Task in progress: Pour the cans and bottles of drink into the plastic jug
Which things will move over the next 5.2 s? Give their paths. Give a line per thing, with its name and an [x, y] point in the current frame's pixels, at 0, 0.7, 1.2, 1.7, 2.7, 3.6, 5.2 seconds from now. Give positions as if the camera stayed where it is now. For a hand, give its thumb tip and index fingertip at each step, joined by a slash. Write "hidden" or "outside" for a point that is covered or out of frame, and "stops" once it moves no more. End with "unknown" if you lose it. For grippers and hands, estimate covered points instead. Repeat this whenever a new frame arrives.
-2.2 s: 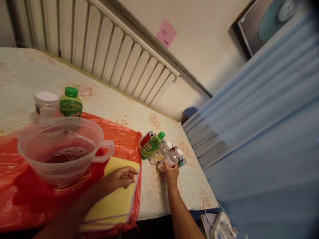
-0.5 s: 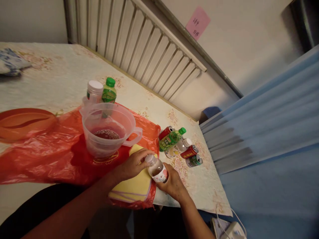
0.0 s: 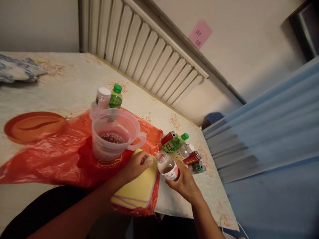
clear bottle with white and red label: [169, 169] [156, 125] [153, 119] [148, 116] [168, 161] [161, 171] [128, 115]
white bottle cap: [149, 161] [147, 165] [147, 164] [147, 164] [149, 160] [150, 163] [132, 103]
left hand: [152, 160]/[149, 163] [152, 167]/[149, 166] [152, 167]/[149, 167] [152, 167]/[149, 166] [152, 164]/[153, 158] [152, 167]/[154, 161] [147, 172]/[150, 165]
right hand: [168, 177]/[167, 162] [168, 131]/[160, 116] [163, 117]/[153, 108] [155, 114]/[144, 107] [169, 169]/[168, 154] [160, 178]/[160, 162] [124, 119]/[126, 115]

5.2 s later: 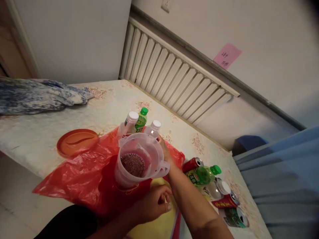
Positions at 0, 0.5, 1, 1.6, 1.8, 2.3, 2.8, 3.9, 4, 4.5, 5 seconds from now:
clear bottle with white and red label: [152, 135] hidden hidden [144, 134] stops
white bottle cap: [157, 124] hidden hidden [147, 126] stops
clear bottle with white and yellow label: [213, 191] [213, 191] [213, 191] [213, 191] [214, 191] [208, 210] [187, 221] [200, 207] [201, 197] [184, 158] [181, 149]
white bottle cap: [225, 188] [225, 188] [225, 188] [225, 188] [226, 186] [216, 196] [180, 201] [170, 205] stops
left hand: [168, 211]/[171, 201] [169, 221]/[174, 212] [169, 218]/[174, 212] [174, 216]/[177, 210] [173, 215]/[177, 209] [176, 207]/[180, 198] [180, 206]/[180, 195] [175, 204]/[171, 201] [175, 205]/[172, 202] [173, 206]/[171, 201] [171, 206]/[172, 201]

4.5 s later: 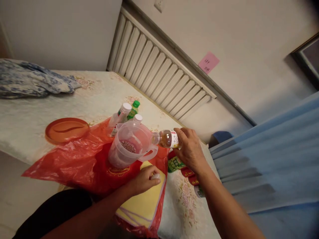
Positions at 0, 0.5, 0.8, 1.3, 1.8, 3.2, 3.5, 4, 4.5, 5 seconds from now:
clear bottle with white and yellow label: [169, 139] [167, 131] [163, 128] [162, 132] [177, 168] [167, 182] [172, 170] [153, 126] [143, 122] [145, 122]
white bottle cap: [156, 177] [156, 177] [156, 177] [156, 176] [158, 171] [161, 171] [173, 156] [159, 117] [147, 115] [148, 116]
left hand: [159, 181]/[158, 178] [158, 181]/[158, 178] [157, 183]/[160, 177] [156, 182]/[161, 175] [158, 176]/[160, 169] [161, 177]/[162, 161] [157, 177]/[159, 166] [155, 189]/[160, 181] [153, 189]/[158, 182] [156, 189]/[161, 183]
right hand: [178, 144]/[173, 130] [178, 131]/[168, 122] [173, 125]/[161, 119] [172, 133]/[163, 122] [175, 175]/[176, 160] [163, 192]/[167, 174] [167, 178]/[169, 165] [148, 133]/[151, 127] [137, 129]/[140, 124] [167, 161]/[171, 158]

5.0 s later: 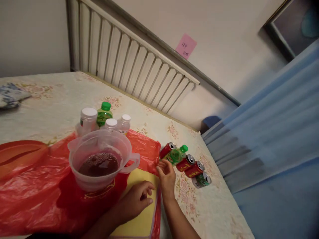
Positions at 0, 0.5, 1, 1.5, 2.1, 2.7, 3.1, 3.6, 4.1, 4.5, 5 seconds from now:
slim green tea bottle: [175, 156] [173, 158] [166, 183] [170, 185] [153, 143] [146, 131] [141, 129] [150, 142] [167, 185] [164, 185] [165, 188]
green bottle cap: [184, 149] [184, 148] [159, 170] [143, 182] [144, 187] [144, 187] [144, 186] [145, 183] [146, 178] [146, 181] [148, 183]
left hand: [148, 201]/[153, 191] [149, 199]/[153, 191] [150, 183]/[150, 165] [147, 183]/[144, 183] [148, 189]/[146, 188] [146, 190]/[146, 188] [145, 190]/[147, 186] [146, 188]/[148, 183] [146, 183]/[148, 177] [147, 185]/[149, 179] [149, 187]/[149, 184]
right hand: [157, 164]/[161, 160] [165, 158]/[171, 158] [164, 189]/[165, 176] [175, 193]/[171, 179] [164, 145]/[157, 131] [154, 127]/[140, 121] [146, 124]/[134, 120] [158, 148]/[152, 133] [171, 193]/[168, 179] [167, 192]/[165, 179] [170, 194]/[167, 179]

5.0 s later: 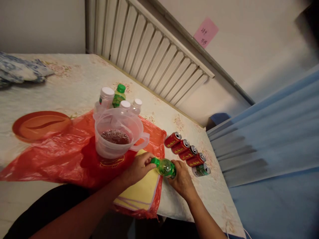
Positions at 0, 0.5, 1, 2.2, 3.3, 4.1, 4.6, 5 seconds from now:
slim green tea bottle: [167, 169] [167, 170] [167, 171] [162, 140] [141, 120] stops
green bottle cap: [154, 161] [154, 161] [155, 160] [164, 124] [146, 110] stops
teal drink can: [201, 170] [201, 170] [201, 170] [201, 170] [201, 170] [204, 169] [200, 172] [187, 157]
left hand: [154, 164]/[154, 162] [153, 165]/[156, 162] [156, 163]/[159, 160] [152, 165]/[155, 159] [152, 170]/[156, 165] [154, 169]/[156, 165] [155, 170]/[156, 166] [153, 172]/[156, 167]
right hand: [171, 174]/[170, 162] [172, 176]/[169, 163] [168, 178]/[168, 167] [159, 148]/[160, 139] [147, 140]/[152, 130] [200, 171]/[204, 166] [195, 171]/[200, 169] [179, 160]/[187, 150]

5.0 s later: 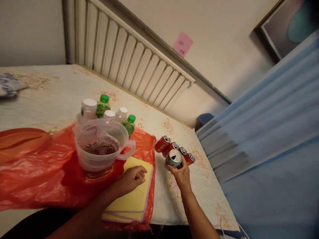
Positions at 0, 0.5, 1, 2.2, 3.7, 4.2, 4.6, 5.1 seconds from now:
teal drink can: [174, 159] [140, 129] [126, 126] [119, 126] [146, 124] [137, 133] [134, 134] [134, 134]
right hand: [168, 164]/[175, 153] [143, 137]/[143, 119] [136, 128]/[126, 115] [129, 125]/[114, 119] [142, 131]/[146, 117] [133, 137]/[136, 131] [137, 141]/[142, 132] [188, 167]/[195, 164]

